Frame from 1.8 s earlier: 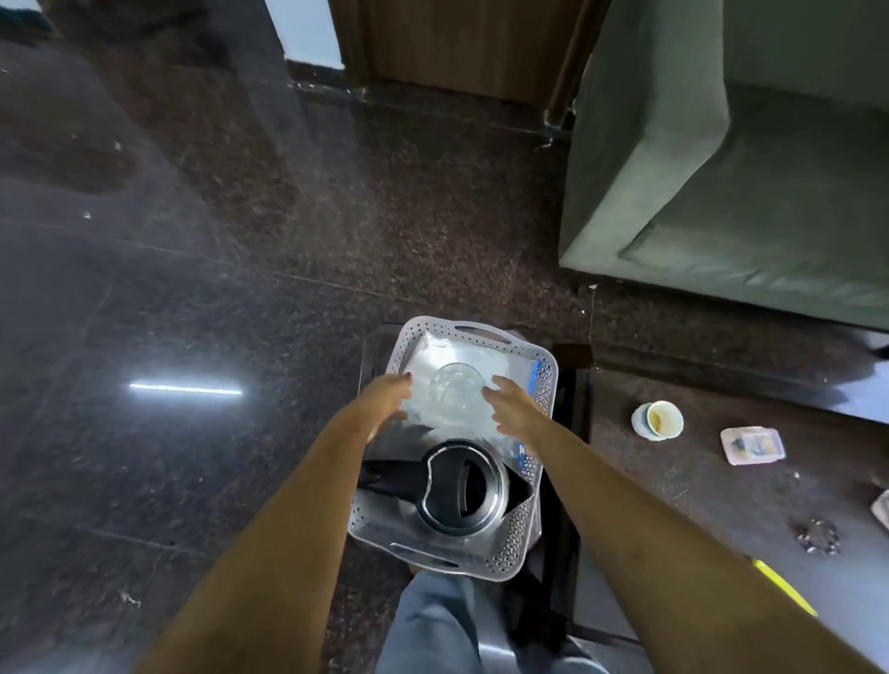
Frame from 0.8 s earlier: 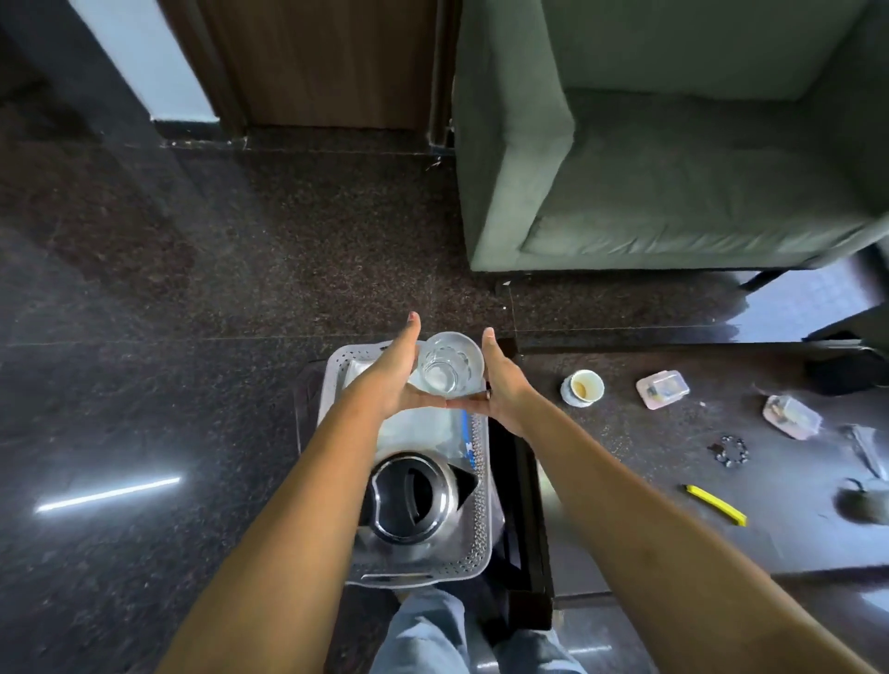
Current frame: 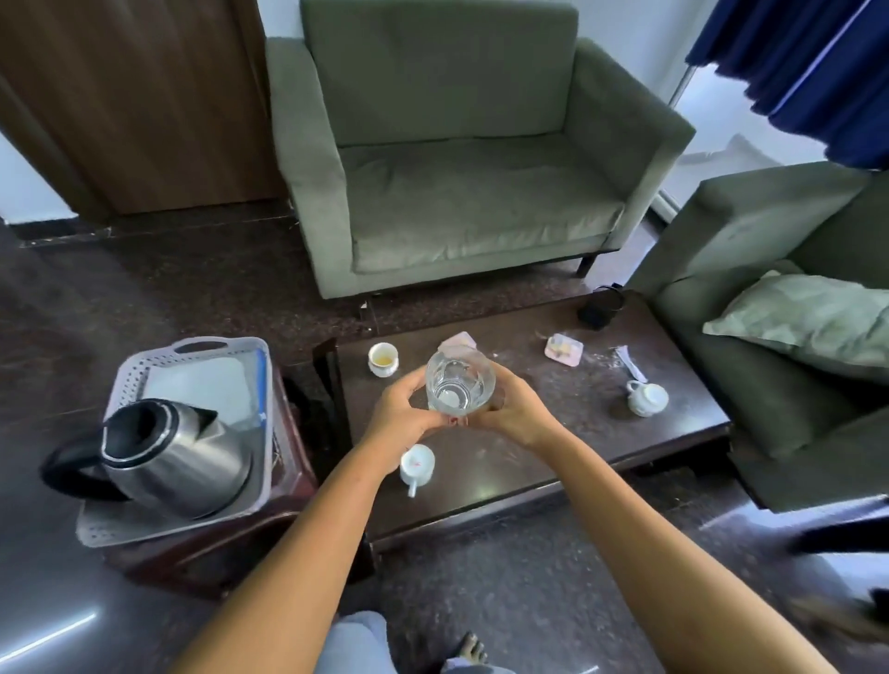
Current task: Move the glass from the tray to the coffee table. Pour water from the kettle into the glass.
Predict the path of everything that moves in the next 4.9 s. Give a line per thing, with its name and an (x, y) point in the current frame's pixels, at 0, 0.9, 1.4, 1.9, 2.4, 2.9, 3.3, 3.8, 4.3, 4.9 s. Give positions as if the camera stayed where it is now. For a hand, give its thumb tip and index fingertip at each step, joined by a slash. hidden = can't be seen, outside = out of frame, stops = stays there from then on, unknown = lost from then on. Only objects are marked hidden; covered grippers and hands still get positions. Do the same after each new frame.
clear drinking glass: (458, 382) (530, 372) stops
steel kettle with black handle: (169, 456) (169, 456) (169, 456) (169, 456) (169, 456) (169, 456) (169, 456) (169, 456) (188, 454) (206, 444)
left hand: (462, 421)/(447, 370) (532, 386)/(519, 359) (520, 382)/(514, 365) (525, 390)/(514, 369) (504, 376)/(497, 351) (411, 368)/(398, 350) (269, 449)/(256, 435) (68, 464)/(96, 472) (82, 427)/(116, 427) (110, 410)/(107, 428)
right hand: (452, 423)/(457, 365) (528, 392)/(538, 357) (529, 387)/(536, 363) (533, 390)/(539, 365) (559, 376)/(547, 337) (455, 357)/(431, 319) (346, 397)/(323, 359) (205, 436)/(222, 403) (241, 427)/(236, 408) (257, 420)/(264, 401)

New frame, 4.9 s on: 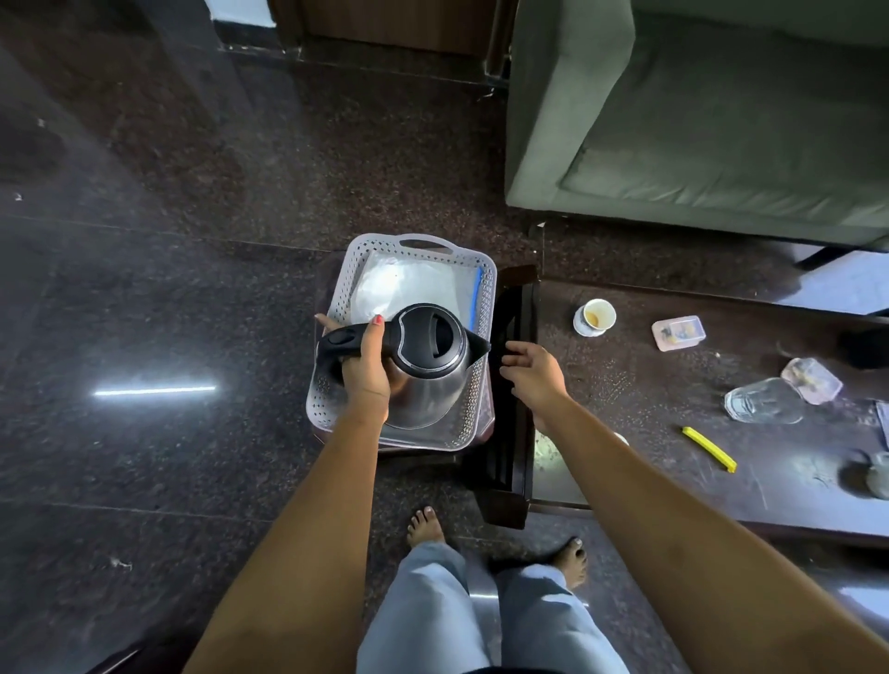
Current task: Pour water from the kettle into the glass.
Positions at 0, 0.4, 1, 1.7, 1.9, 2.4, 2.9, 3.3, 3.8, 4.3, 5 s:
steel kettle with black handle: (424, 361) (465, 350) (654, 393) (726, 405) (721, 395) (713, 396) (701, 395) (697, 394) (705, 387) (710, 384) (713, 379)
left hand: (382, 317)/(352, 319) (448, 296)/(423, 285) (771, 363)/(660, 344) (833, 352)/(813, 356) (833, 339)/(781, 347) (814, 339)/(765, 337) (812, 342)/(740, 346) (820, 346)/(735, 333) (835, 349)/(765, 311) (851, 356)/(789, 308) (868, 361)/(816, 308)
right hand: (500, 370)/(505, 346) (553, 381)/(548, 364) (784, 424)/(772, 406) (844, 432)/(826, 420) (815, 419)/(797, 410) (792, 422)/(773, 414) (786, 418)/(769, 413) (783, 420)/(765, 414) (784, 422)/(781, 418) (783, 426)/(769, 421) (786, 430)/(772, 426)

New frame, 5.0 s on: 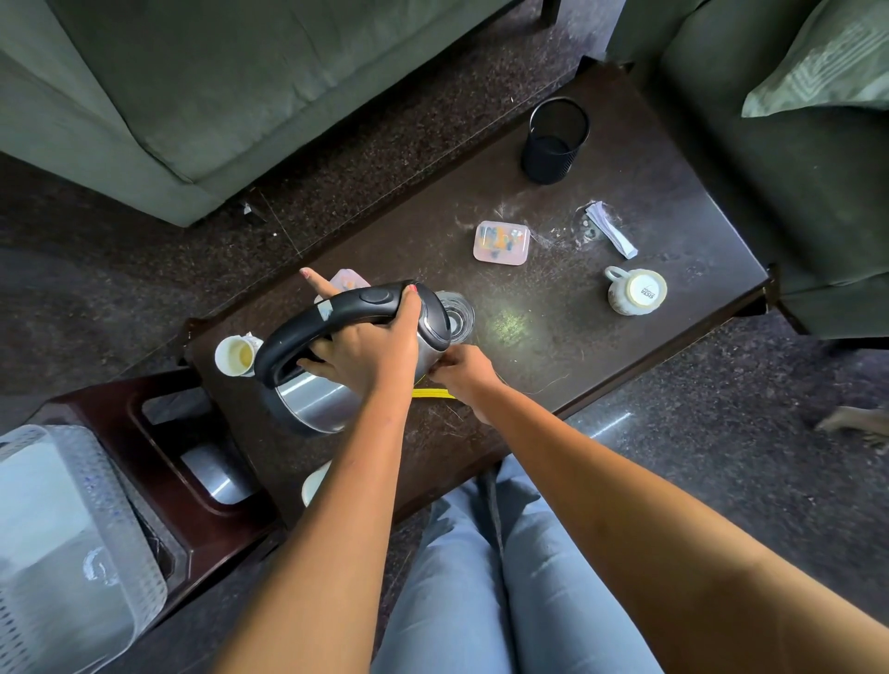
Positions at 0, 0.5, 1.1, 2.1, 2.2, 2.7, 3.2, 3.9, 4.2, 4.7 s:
steel kettle with black handle: (361, 353) (360, 356) (349, 353) (334, 346) (331, 345) (324, 347) stops
left hand: (404, 283)/(297, 275) (418, 283)/(306, 271) (410, 276)/(293, 259) (405, 266)/(280, 244) (404, 265)/(277, 241) (403, 268)/(276, 241) (408, 270)/(286, 240) (410, 268)/(284, 241) (406, 266)/(281, 240) (403, 265)/(276, 237)
right hand: (434, 373)/(428, 372) (434, 377)/(429, 374) (423, 373)/(418, 367) (416, 370)/(412, 362) (414, 370)/(410, 362) (411, 373)/(405, 366) (417, 374)/(410, 375) (418, 376)/(413, 376) (420, 375)/(406, 369) (415, 373)/(407, 369)

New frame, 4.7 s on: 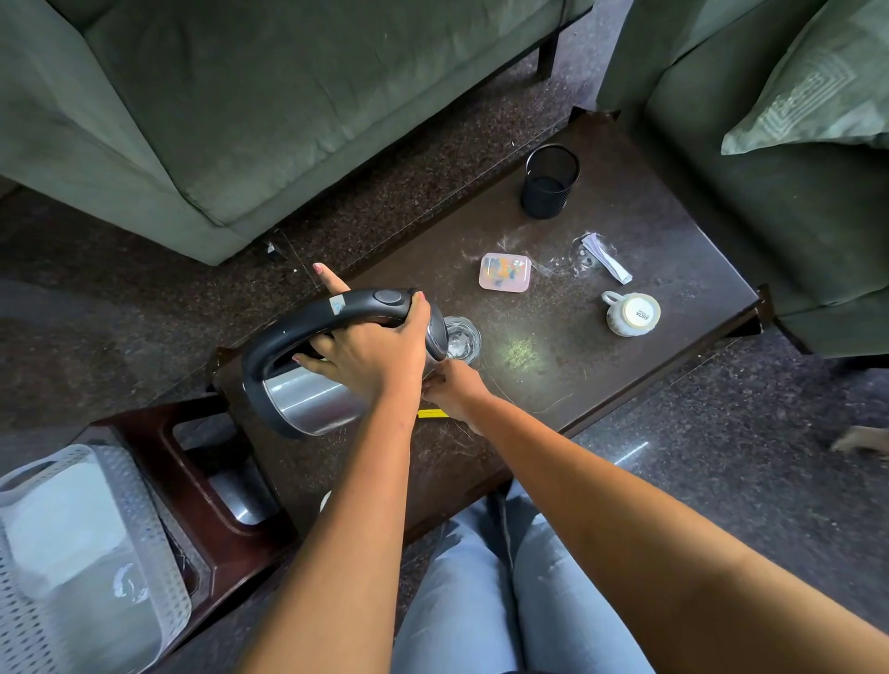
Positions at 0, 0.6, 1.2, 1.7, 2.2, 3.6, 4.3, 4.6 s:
left hand: (416, 292)/(308, 270) (416, 285)/(305, 264) (411, 288)/(301, 266) (417, 286)/(305, 261) (420, 284)/(311, 257) (423, 285)/(311, 255) (430, 289)/(319, 252) (431, 285)/(319, 251)

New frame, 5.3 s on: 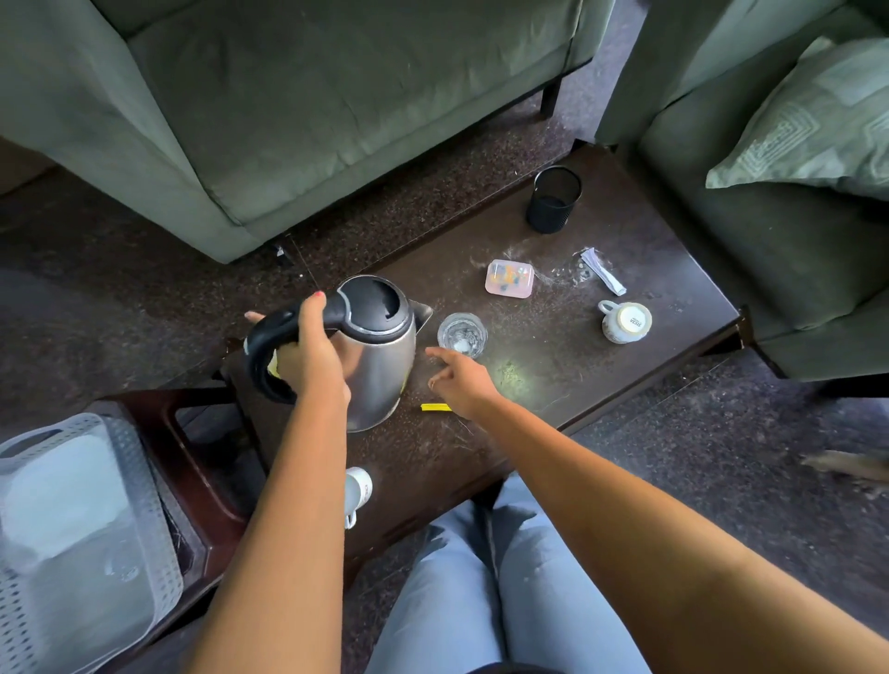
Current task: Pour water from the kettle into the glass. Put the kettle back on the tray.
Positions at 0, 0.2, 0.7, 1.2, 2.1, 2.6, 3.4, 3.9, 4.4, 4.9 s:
steel kettle with black handle: (367, 350) (341, 374) (160, 479) outside outside (7, 622) (35, 618) stops
clear blue-zip plastic bag of tissues: (62, 497) (62, 497) (62, 497) (62, 497) (62, 497) (62, 497) (62, 497) (62, 497) (64, 489) outside
left hand: (318, 289)/(290, 307) (268, 329)/(295, 332) outside/(9, 472) outside outside outside outside outside outside/(1, 544) outside
right hand: (441, 380)/(426, 348) (415, 368)/(402, 339) (258, 334)/(237, 327) (37, 571)/outside outside outside outside (78, 529)/(95, 492) (94, 513)/(112, 498) outside

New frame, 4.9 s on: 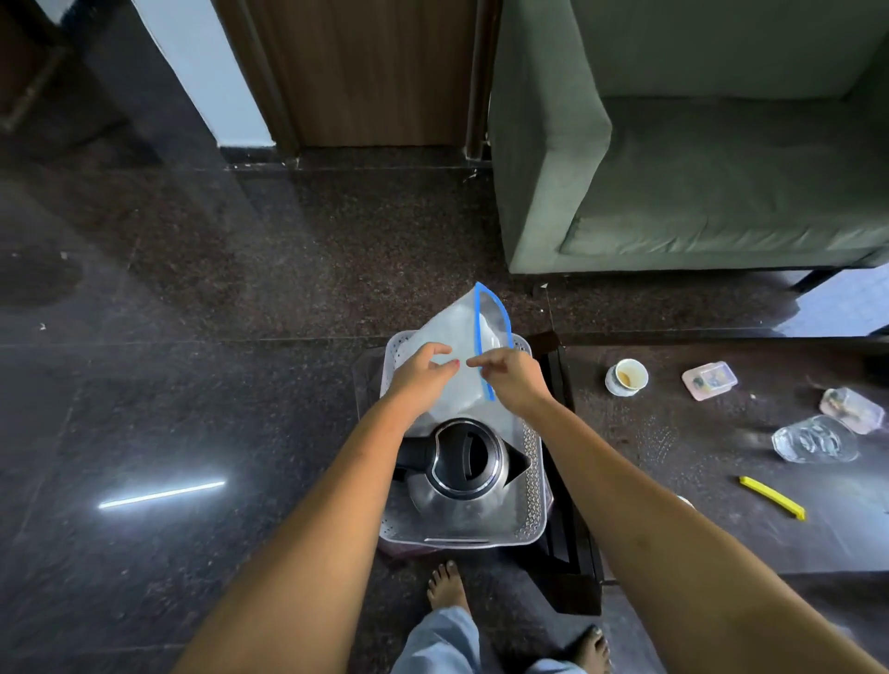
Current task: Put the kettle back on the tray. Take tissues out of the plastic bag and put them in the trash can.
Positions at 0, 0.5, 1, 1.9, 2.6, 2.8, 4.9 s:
clear blue-zip plastic bag of tissues: (458, 347) (424, 260) (545, 216) outside outside outside outside
left hand: (458, 358)/(452, 350) (442, 273)/(439, 294) (539, 252)/(534, 258) outside (770, 308)/(782, 295) (743, 336)/(740, 315) (840, 411)/(861, 421)
right hand: (489, 372)/(471, 366) (497, 328)/(458, 336) (546, 237)/(556, 171) outside outside outside unknown

